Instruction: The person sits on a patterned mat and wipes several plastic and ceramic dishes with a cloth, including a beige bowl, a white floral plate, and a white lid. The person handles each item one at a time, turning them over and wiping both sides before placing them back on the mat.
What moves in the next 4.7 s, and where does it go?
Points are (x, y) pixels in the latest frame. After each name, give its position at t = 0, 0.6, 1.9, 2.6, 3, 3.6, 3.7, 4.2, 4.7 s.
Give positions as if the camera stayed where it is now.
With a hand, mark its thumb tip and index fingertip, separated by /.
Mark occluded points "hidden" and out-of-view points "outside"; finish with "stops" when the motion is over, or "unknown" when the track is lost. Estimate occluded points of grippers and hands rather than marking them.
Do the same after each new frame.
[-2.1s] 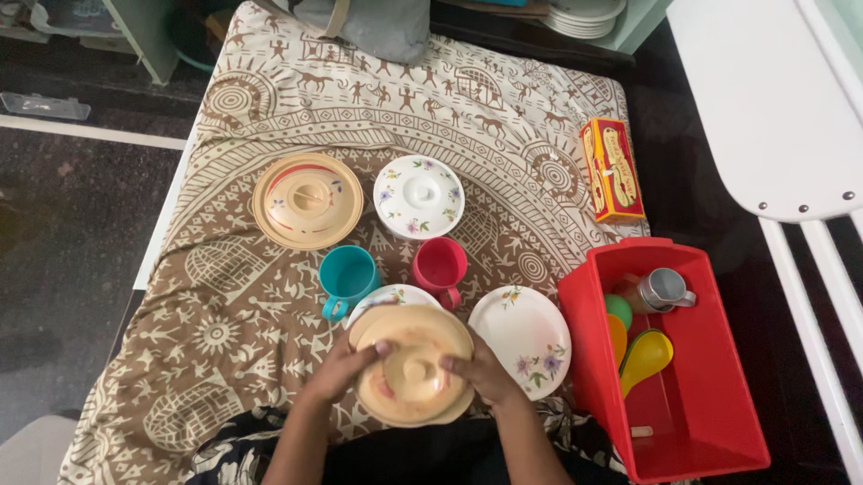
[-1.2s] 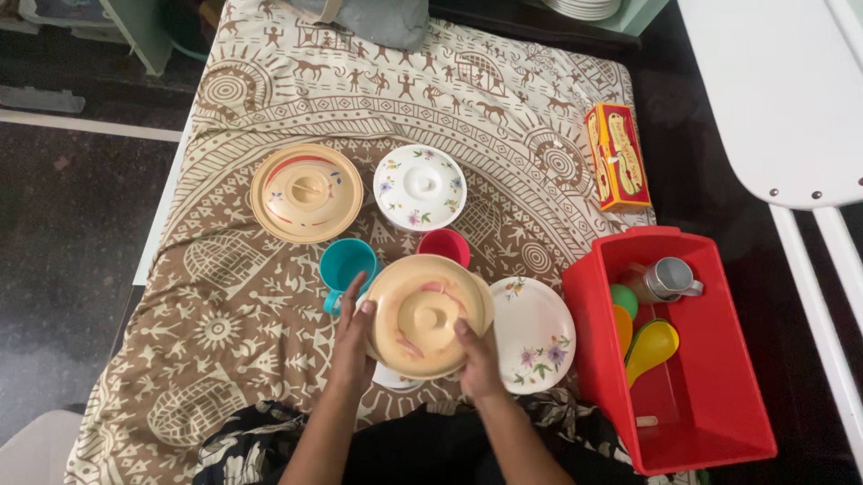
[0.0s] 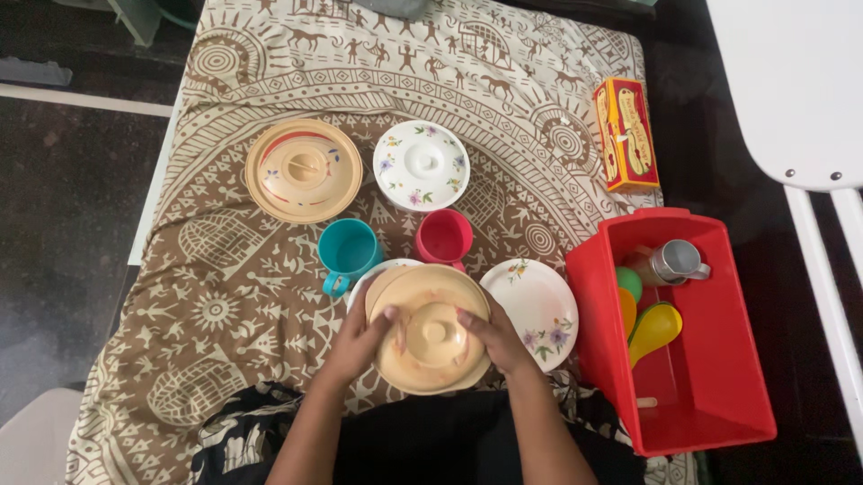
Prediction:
small beige lidded bowl: (431, 329) (521, 199) (520, 206) stops
beige lid with red and blue pattern: (303, 170) (303, 170) (299, 147) (433, 318) (437, 331) (432, 328) (432, 321) (434, 319) (444, 324)
large beige bowl: (303, 174) (303, 174) (284, 157) (421, 316) (431, 330) (427, 327) (428, 321) (429, 318) (439, 323)
left hand: (393, 308)/(383, 274) (302, 274)/(306, 254) (296, 283)/(289, 272) (383, 291)/(423, 287) (381, 291)/(424, 292) (375, 292)/(416, 293) (371, 293)/(411, 288) (377, 290)/(419, 289) (384, 296)/(408, 272)
right hand: (461, 313)/(455, 285) (537, 201)/(549, 200) (308, 183)/(313, 155) (451, 328)/(450, 308) (449, 330)/(438, 315) (451, 326)/(443, 319) (455, 312)/(454, 301) (453, 321)/(447, 316) (458, 327)/(454, 311)

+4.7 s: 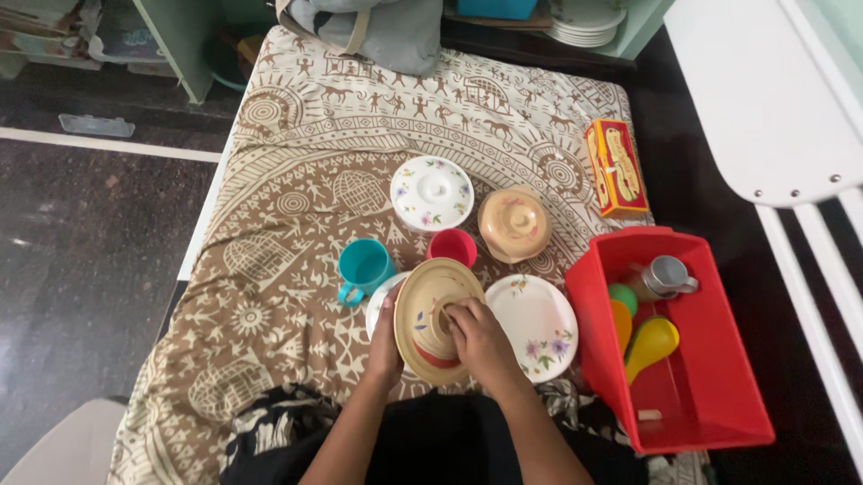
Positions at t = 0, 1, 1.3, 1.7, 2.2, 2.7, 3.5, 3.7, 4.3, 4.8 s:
left hand: (386, 297)/(409, 279) (391, 313)/(398, 290) (389, 323)/(398, 300) (389, 325)/(397, 297) (404, 338)/(401, 301) (394, 330)/(400, 298) (395, 330)/(401, 300) (386, 325)/(393, 297) (389, 327)/(396, 298) (391, 318)/(395, 292)
right hand: (452, 325)/(448, 309) (453, 322)/(456, 309) (465, 331)/(453, 320) (446, 326)/(463, 326) (447, 328)/(461, 323) (461, 339)/(451, 337) (457, 334)/(454, 337) (458, 331)/(456, 322) (457, 333)/(449, 327) (445, 323)/(461, 315)

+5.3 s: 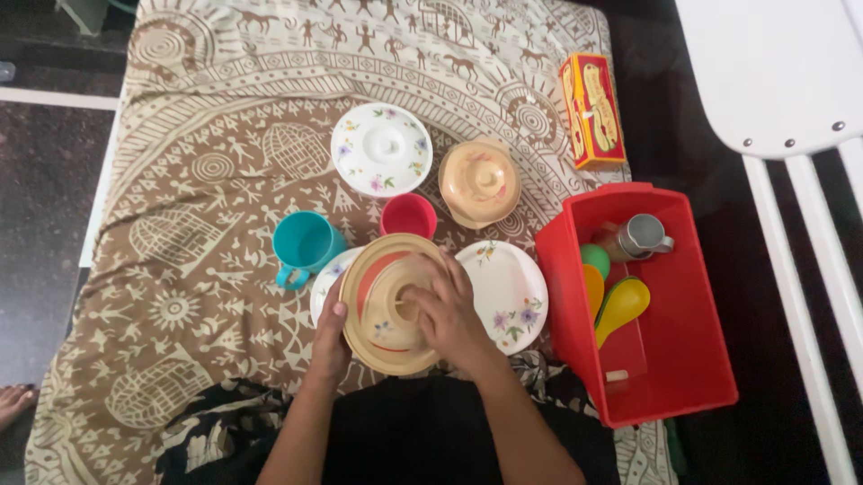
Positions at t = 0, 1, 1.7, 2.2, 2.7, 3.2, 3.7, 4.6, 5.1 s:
beige lid with red and blue pattern: (399, 303) (396, 289) (399, 301) (404, 286) (403, 280) (396, 281) (392, 275) (408, 280) (400, 276)
large beige bowl: (396, 304) (393, 289) (396, 299) (401, 284) (399, 278) (394, 279) (391, 275) (405, 280) (398, 275)
left hand: (340, 301)/(353, 267) (342, 303)/(346, 262) (350, 308)/(346, 274) (359, 291)/(354, 254) (352, 285)/(351, 249) (349, 291)/(349, 253) (341, 285)/(345, 249) (357, 295)/(352, 251) (350, 292)/(348, 248)
right hand: (422, 305)/(408, 292) (402, 290)/(414, 284) (410, 300)/(422, 288) (406, 286)/(419, 281) (403, 282)/(419, 276) (413, 289)/(399, 280) (404, 285)/(412, 274) (423, 283)/(419, 272) (395, 301)/(403, 267)

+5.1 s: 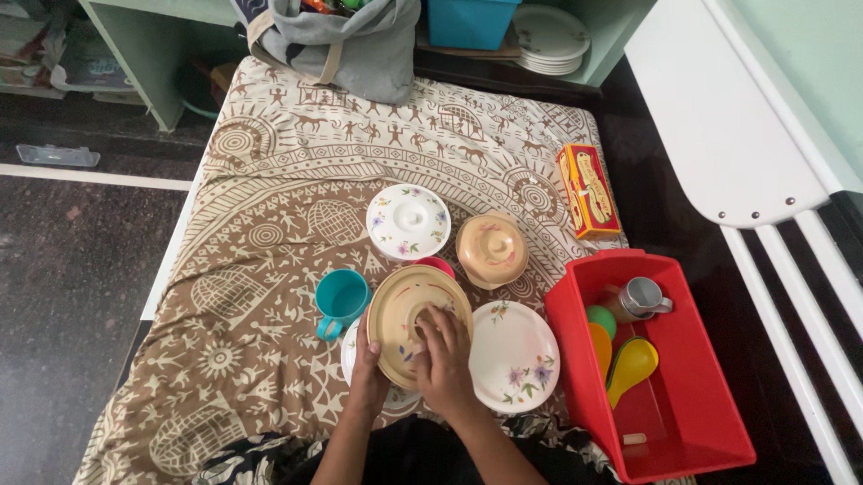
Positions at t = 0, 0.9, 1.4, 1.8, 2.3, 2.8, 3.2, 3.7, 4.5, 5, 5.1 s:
beige lid with red and blue pattern: (419, 327) (426, 345) (493, 318) (537, 309) (441, 333) (419, 336) (414, 343) (407, 318) stops
large beige bowl: (417, 329) (423, 346) (407, 325) (392, 320) (405, 335) (416, 340) (414, 345) (407, 321) stops
left hand: (375, 341)/(373, 306) (372, 342)/(385, 310) (345, 338)/(361, 312) (322, 339)/(351, 312) (365, 339)/(373, 303) (360, 335)/(375, 315) (342, 340)/(369, 326) (372, 342)/(364, 316) (366, 337)/(360, 309) (339, 334)/(355, 308) (344, 339)/(357, 308)
right hand: (415, 350)/(422, 319) (432, 347)/(436, 339) (490, 322)/(490, 307) (517, 309)/(519, 298) (454, 338)/(454, 332) (434, 340)/(439, 319) (455, 326)/(447, 316) (467, 317)/(457, 298) (485, 311)/(460, 296) (467, 317)/(462, 308) (469, 318)/(463, 312)

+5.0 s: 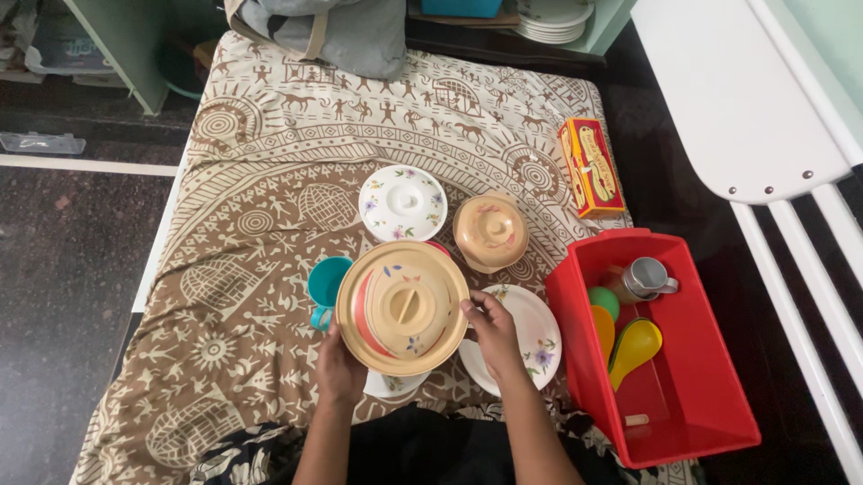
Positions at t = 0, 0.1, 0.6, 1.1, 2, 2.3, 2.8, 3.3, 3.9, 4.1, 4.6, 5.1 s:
beige lid with red and blue pattern: (403, 307) (403, 304) (380, 305) (398, 318) (435, 365) (437, 364) (412, 329) (388, 321) (404, 330) (436, 361) (408, 328) (411, 332)
large beige bowl: (403, 310) (403, 306) (380, 307) (398, 320) (432, 364) (434, 363) (412, 332) (388, 324) (403, 333) (434, 362) (408, 331) (409, 335)
left hand: (333, 325)/(350, 297) (338, 330)/(352, 297) (307, 325)/(338, 304) (322, 317)/(341, 296) (398, 341)/(416, 327) (391, 339)/(411, 324) (338, 321)/(348, 299) (309, 312)/(323, 289) (337, 310)/(352, 294) (379, 323)/(398, 310) (336, 316)/(339, 296) (341, 318)/(352, 301)
right hand: (466, 304)/(460, 295) (468, 305)/(462, 299) (434, 330)/(439, 305) (458, 305)/(454, 324) (421, 334)/(455, 303) (446, 317)/(466, 305) (470, 304)/(466, 299) (435, 348)/(448, 285) (378, 376)/(413, 301) (393, 353)/(433, 297) (461, 332)/(486, 276) (416, 389)/(436, 297)

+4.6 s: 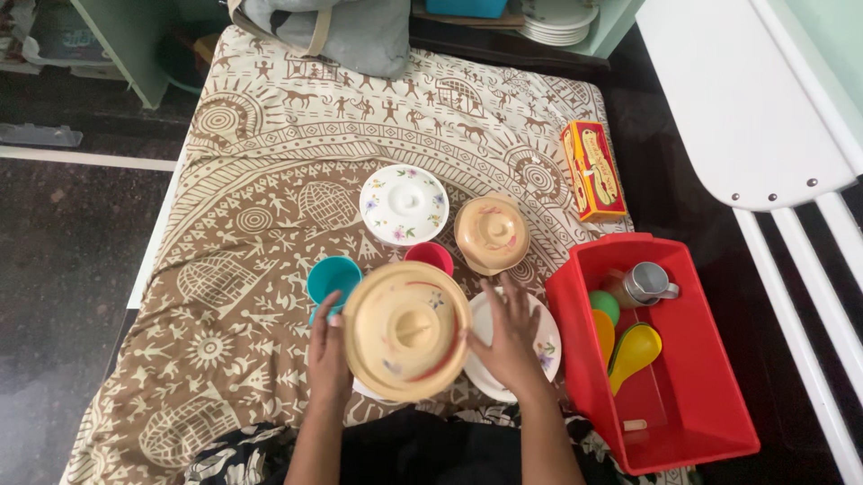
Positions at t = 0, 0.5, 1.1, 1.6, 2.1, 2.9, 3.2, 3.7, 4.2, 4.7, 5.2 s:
beige lid with red and blue pattern: (407, 330) (410, 334) (427, 357) (431, 353) (415, 338) (456, 390) (414, 344) (456, 380) (408, 330) (448, 373) (448, 368)
large beige bowl: (407, 333) (408, 337) (427, 359) (430, 355) (415, 341) (455, 390) (414, 346) (455, 380) (408, 332) (446, 374) (447, 369)
left hand: (334, 317)/(338, 297) (339, 319)/(351, 302) (363, 322)/(375, 308) (368, 323)/(383, 310) (343, 319)/(353, 302) (408, 342)/(423, 332) (344, 321)/(355, 307) (406, 337)/(422, 325) (335, 317)/(345, 301) (393, 334)/(406, 322) (393, 331)/(406, 320)
right hand: (460, 335)/(486, 278) (415, 392)/(436, 299) (473, 319)/(511, 273) (389, 376)/(430, 299) (469, 350)/(504, 284) (459, 336)/(505, 274) (462, 367)/(489, 289) (419, 352)/(470, 286) (422, 384)/(448, 291) (477, 319)/(516, 271) (407, 372)/(445, 298)

